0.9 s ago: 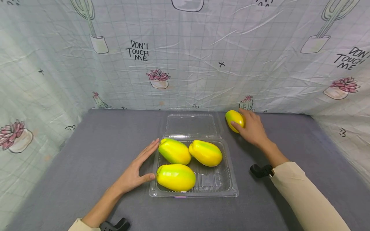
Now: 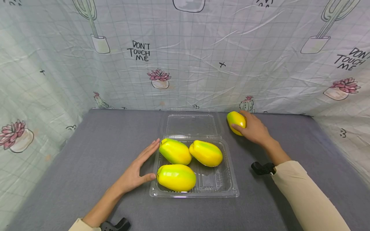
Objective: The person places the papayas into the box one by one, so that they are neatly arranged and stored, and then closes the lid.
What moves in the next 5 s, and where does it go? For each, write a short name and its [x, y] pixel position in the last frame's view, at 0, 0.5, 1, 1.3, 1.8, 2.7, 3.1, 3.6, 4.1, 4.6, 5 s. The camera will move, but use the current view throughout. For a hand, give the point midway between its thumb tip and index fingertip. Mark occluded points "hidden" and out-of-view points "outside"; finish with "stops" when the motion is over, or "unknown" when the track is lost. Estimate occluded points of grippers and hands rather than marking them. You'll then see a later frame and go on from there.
yellow-green papaya: [236, 123] [237, 123] [238, 125] [237, 129] [236, 137] [237, 143] [227, 151] [218, 163] [211, 173] [209, 175] [209, 176]
right hand: [236, 117] [237, 119] [238, 123] [237, 127] [236, 136] [237, 143] [228, 152] [219, 165] [212, 175] stops

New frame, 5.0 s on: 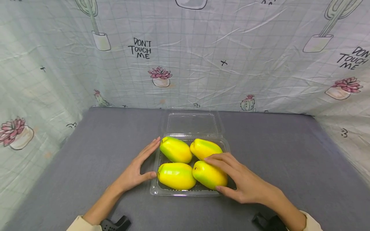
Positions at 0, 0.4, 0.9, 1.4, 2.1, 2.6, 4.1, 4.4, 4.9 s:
clear plastic box with hinged lid: [194, 156] [194, 156] [194, 156] [194, 156] [194, 156] [194, 156] [194, 153] [194, 151] [196, 146]
right hand: [210, 175] [210, 175] [212, 173] [220, 145] [225, 119] [223, 119] [220, 115] [222, 112] [226, 108]

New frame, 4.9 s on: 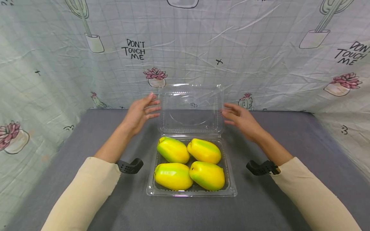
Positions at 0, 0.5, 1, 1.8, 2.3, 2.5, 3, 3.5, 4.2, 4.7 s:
clear plastic box with hinged lid: [191, 148] [192, 148] [192, 147] [190, 145] [190, 146] [190, 147] [190, 153] [191, 157] [191, 159] [191, 153]
left hand: [153, 95] [153, 96] [153, 97] [150, 103] [147, 111] [147, 114] [145, 128] [145, 146] [146, 165] [150, 167]
right hand: [223, 108] [226, 108] [228, 107] [231, 113] [231, 117] [231, 120] [233, 130] [237, 144] [238, 159] [231, 161]

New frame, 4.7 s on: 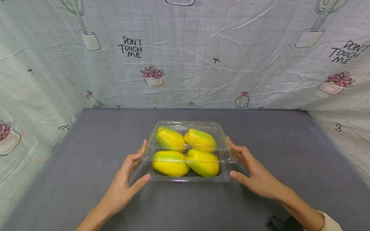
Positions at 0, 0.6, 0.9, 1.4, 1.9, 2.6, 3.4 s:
right hand: [228, 159] [225, 159] [224, 159] [222, 157] stops

